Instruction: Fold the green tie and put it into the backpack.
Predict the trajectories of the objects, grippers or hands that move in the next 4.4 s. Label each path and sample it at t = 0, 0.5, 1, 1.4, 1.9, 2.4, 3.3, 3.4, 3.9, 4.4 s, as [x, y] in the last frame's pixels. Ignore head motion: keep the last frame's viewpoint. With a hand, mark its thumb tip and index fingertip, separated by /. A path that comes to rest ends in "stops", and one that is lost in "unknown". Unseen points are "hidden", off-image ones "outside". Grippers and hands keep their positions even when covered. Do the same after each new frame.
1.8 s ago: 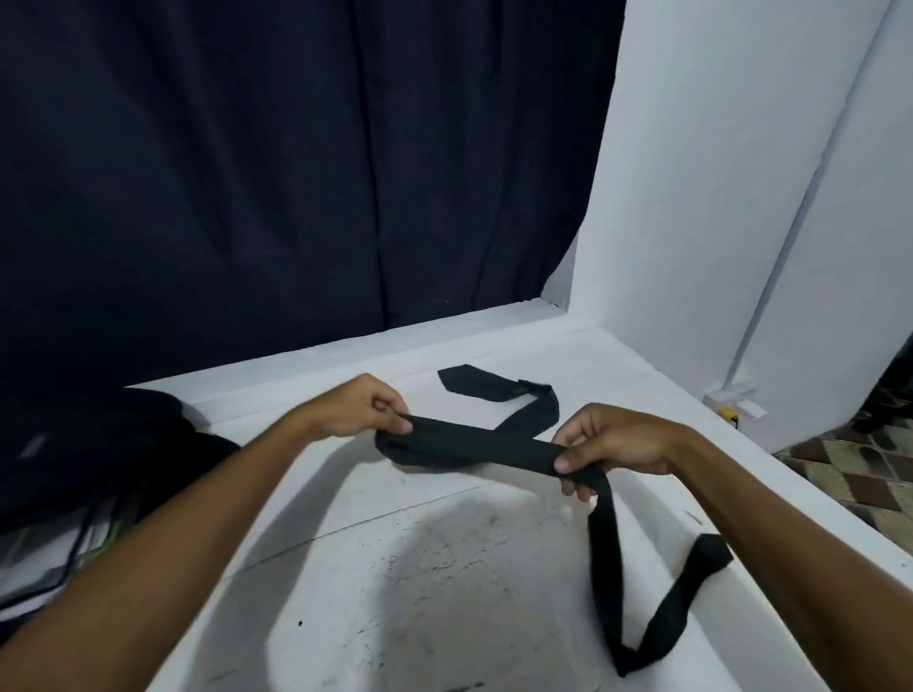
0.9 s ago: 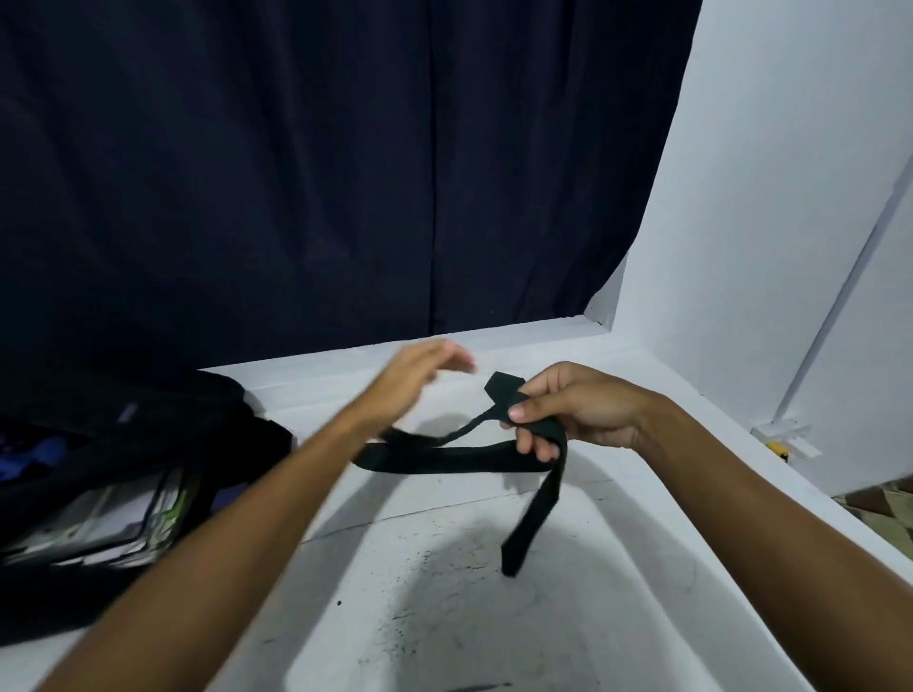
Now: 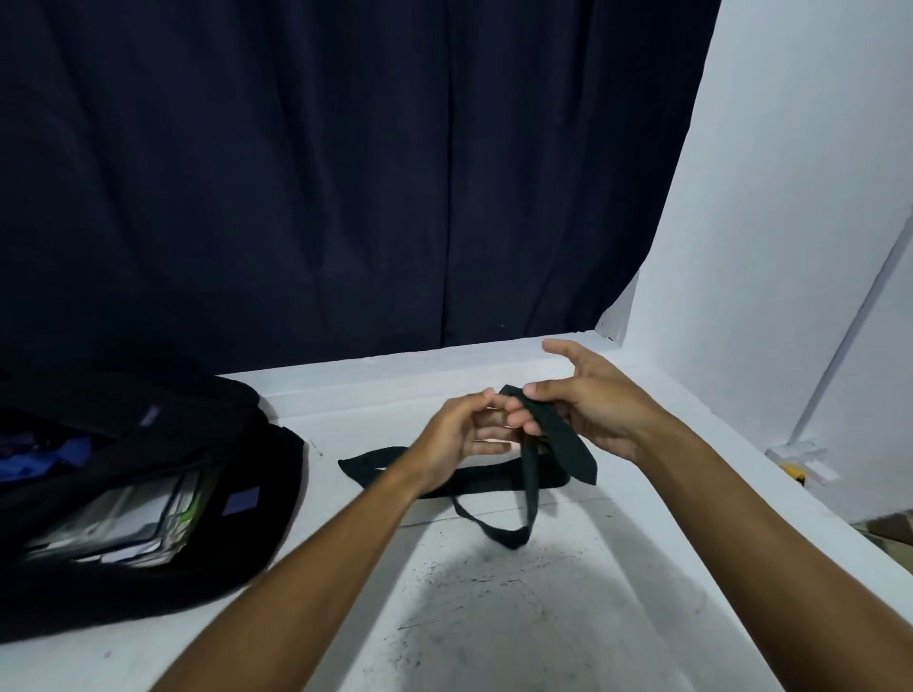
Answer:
dark green necktie: [531, 449] [514, 452] [519, 438] [520, 438] [520, 440] [525, 422] [504, 466] [501, 474] [505, 468] [500, 463]
left hand: [494, 394]/[519, 413] [506, 418]/[519, 420] [530, 411]/[535, 403] [532, 417]/[535, 400] [531, 424]/[533, 425] [480, 427]/[533, 476] [472, 406]/[501, 411] [447, 393]/[474, 398] [484, 424]/[510, 420] [511, 490]/[519, 418]
right hand: [524, 393]/[528, 352] [529, 399]/[545, 336] [523, 380]/[563, 320] [519, 358]/[522, 376] [522, 371]/[521, 364] [523, 366]/[521, 361] [493, 440]/[488, 433] [493, 462]/[485, 454] [498, 446]/[492, 439] [484, 439]/[509, 410]

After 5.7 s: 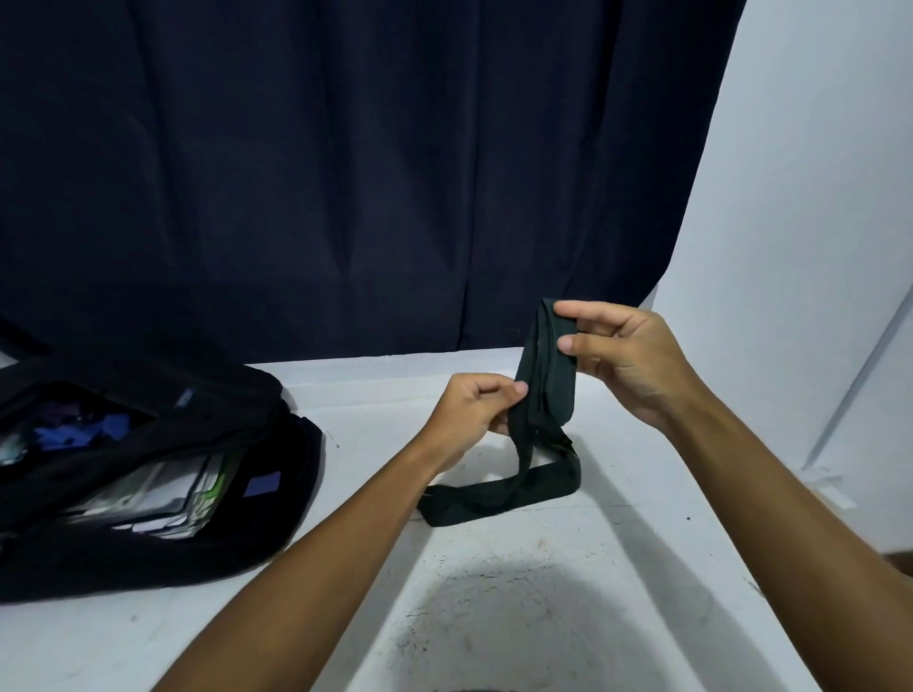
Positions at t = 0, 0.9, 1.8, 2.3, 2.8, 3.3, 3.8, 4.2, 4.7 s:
dark green necktie: [544, 407] [528, 421] [545, 381] [552, 362] [554, 367] [532, 439] [528, 417] [518, 453] [520, 425]
left hand: [519, 386]/[532, 400] [526, 398]/[526, 370] [524, 398]/[543, 431] [514, 336]/[522, 340] [521, 375]/[546, 439] [470, 312]/[492, 340] [493, 343]/[537, 379] [437, 323]/[458, 356] [484, 343]/[535, 368]
right hand: [559, 347]/[551, 308] [545, 365]/[551, 351] [577, 295]/[577, 265] [569, 278]/[571, 247] [564, 287]/[571, 252] [529, 421]/[521, 389] [526, 378]/[519, 347] [517, 443]/[498, 414] [517, 395]/[507, 367]

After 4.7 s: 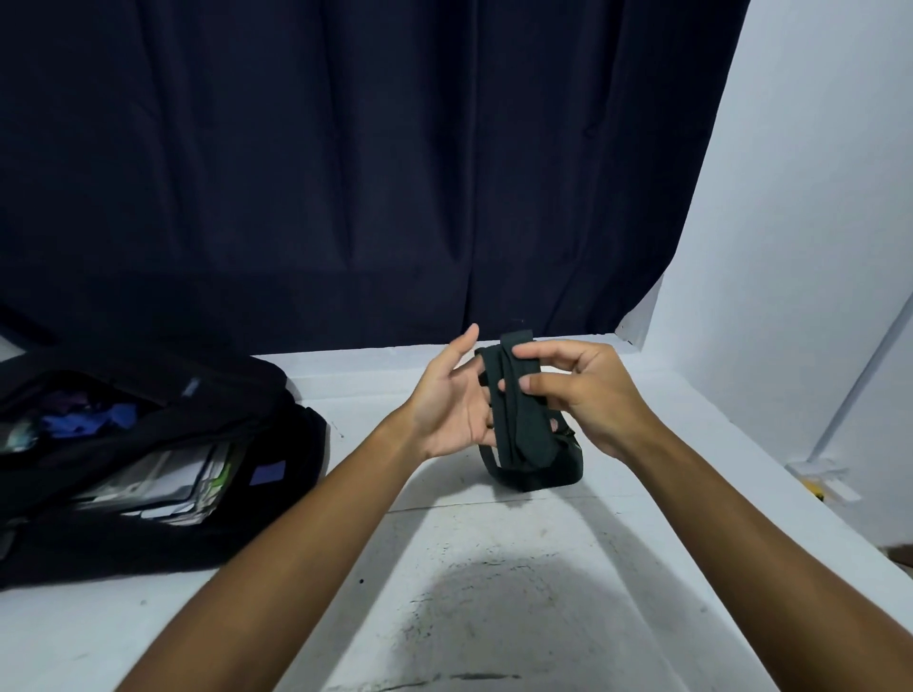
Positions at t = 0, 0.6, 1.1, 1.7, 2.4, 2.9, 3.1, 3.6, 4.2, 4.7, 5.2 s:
dark green necktie: [524, 414] [514, 439] [511, 443] [547, 341] [575, 309] [538, 377] [534, 388] [527, 408] [526, 412] [519, 385] [521, 353]
left hand: [487, 331]/[539, 357] [523, 439]/[523, 355] [527, 422]/[532, 381] [496, 340]/[544, 384] [467, 301]/[499, 309] [493, 320]/[540, 338] [492, 318]/[541, 345] [541, 387]/[553, 345] [542, 391]/[552, 343] [518, 385]/[538, 394] [474, 388]/[531, 427]
right hand: [520, 384]/[511, 356] [502, 395]/[492, 374] [504, 401]/[493, 370] [550, 290]/[543, 252] [595, 261]/[568, 222] [555, 328]/[542, 293] [543, 350]/[531, 314] [531, 352]/[524, 328] [523, 364]/[518, 334] [533, 319]/[535, 287] [540, 288]/[545, 255]

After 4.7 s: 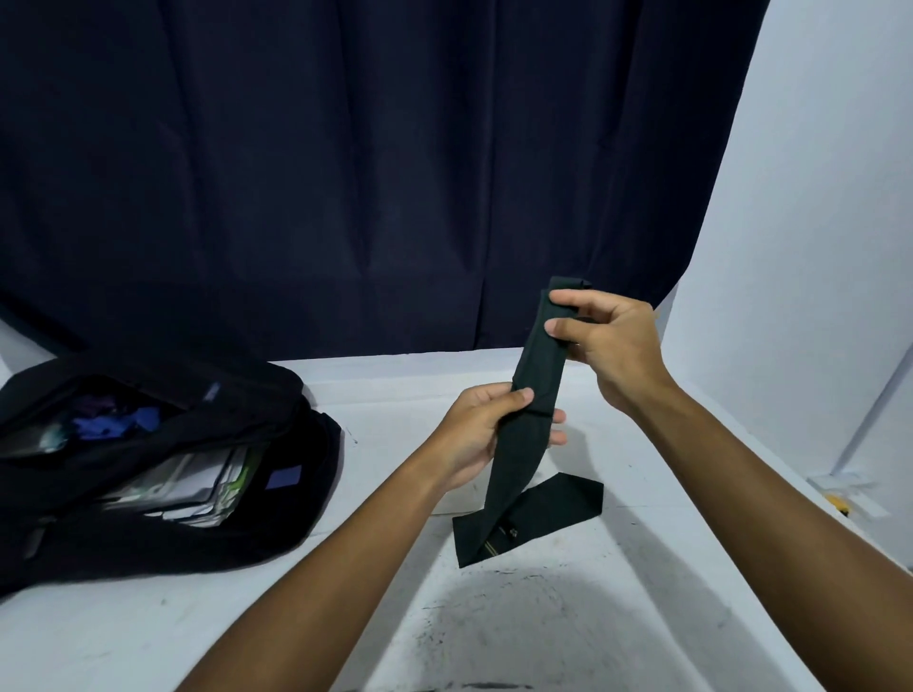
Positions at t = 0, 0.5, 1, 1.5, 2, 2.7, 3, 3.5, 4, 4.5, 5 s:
dark green necktie: [532, 392] [534, 360] [517, 480] [511, 436] [504, 454] [503, 454] [512, 415] [544, 376] [537, 402] [535, 415] [530, 421]
left hand: [531, 393]/[551, 402] [487, 395]/[544, 434] [463, 314]/[465, 334] [499, 365]/[537, 377] [513, 454]/[522, 384] [520, 450]/[526, 385] [448, 348]/[466, 347] [500, 319]/[540, 338] [483, 329]/[538, 356] [546, 391]/[553, 365] [539, 404]/[548, 366]
right hand: [547, 327]/[549, 296] [553, 297]/[558, 264] [531, 494]/[506, 470] [518, 407]/[508, 378] [492, 420]/[480, 393] [497, 420]/[487, 387] [516, 380]/[504, 339] [551, 293]/[538, 256] [545, 332]/[531, 299] [527, 360]/[519, 329] [528, 378]/[514, 354]

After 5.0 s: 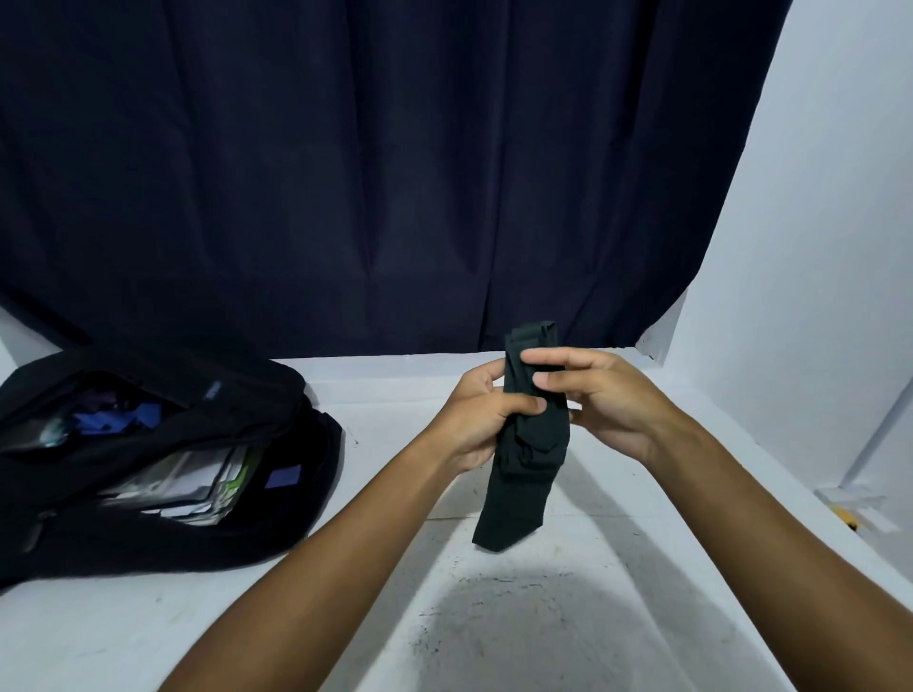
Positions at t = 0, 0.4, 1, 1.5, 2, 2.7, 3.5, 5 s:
dark green necktie: [532, 428] [530, 431] [539, 420] [514, 478] [515, 479] [485, 466] [450, 485] [68, 409]
black backpack: [163, 462] [163, 462] [163, 462] [163, 462] [163, 462] [163, 462] [163, 462] outside
left hand: [542, 411]/[552, 372] [541, 413]/[550, 384] [506, 383]/[497, 412] [444, 393]/[508, 411] [500, 417]/[534, 423] [495, 467]/[493, 426] [464, 490]/[464, 439] [114, 343]/[118, 347]
right hand: [531, 385]/[517, 360] [522, 369]/[524, 335] [543, 342]/[547, 314] [506, 441]/[499, 411] [510, 436]/[502, 407] [508, 440]/[505, 410] [455, 467]/[437, 447] [42, 401]/[131, 378]

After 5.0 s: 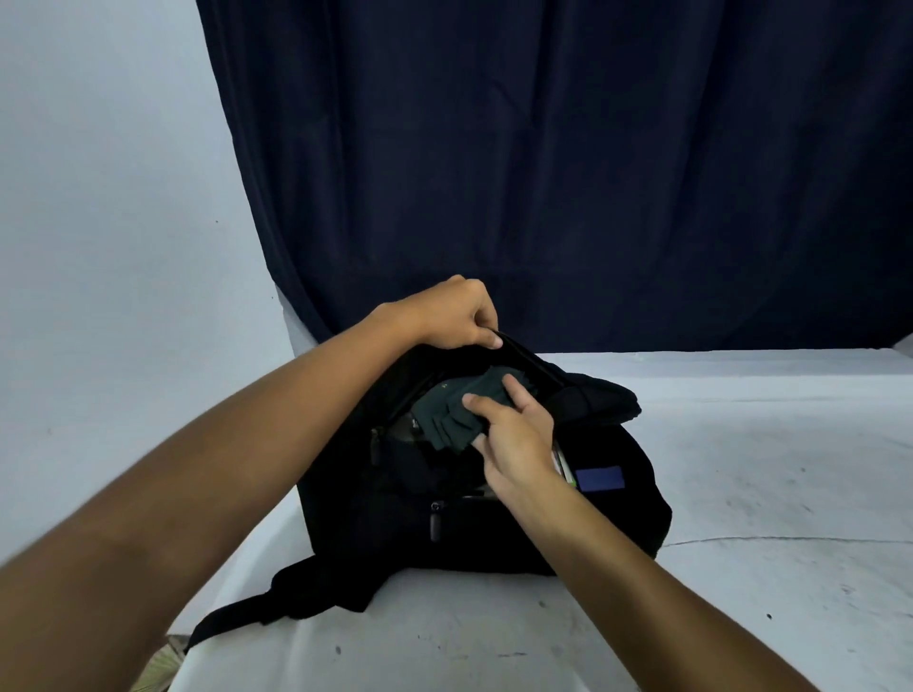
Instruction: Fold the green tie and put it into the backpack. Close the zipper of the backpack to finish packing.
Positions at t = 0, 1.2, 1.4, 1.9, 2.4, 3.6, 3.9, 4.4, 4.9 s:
dark green necktie: [459, 407] [454, 379] [452, 379] [461, 380] [450, 402] [466, 445] [466, 445] [466, 445] hidden
black backpack: [471, 464] [471, 452] [472, 456] [475, 465] [474, 477] [454, 473] [454, 471] [456, 473] [471, 479]
left hand: [500, 341]/[496, 345] [483, 319]/[473, 324] [485, 322]/[476, 327] [486, 328]/[480, 332] [489, 338]/[482, 342] [343, 466]/[353, 428] [355, 449]/[348, 446] [341, 448]/[328, 457] [335, 456]/[326, 458]
right hand: [461, 399]/[499, 376] [429, 365]/[473, 355] [424, 372]/[467, 359] [434, 418]/[468, 393] [450, 421]/[468, 417] [363, 447]/[381, 455] [381, 447]/[396, 460] [450, 458]/[463, 477] [607, 448]/[616, 457]

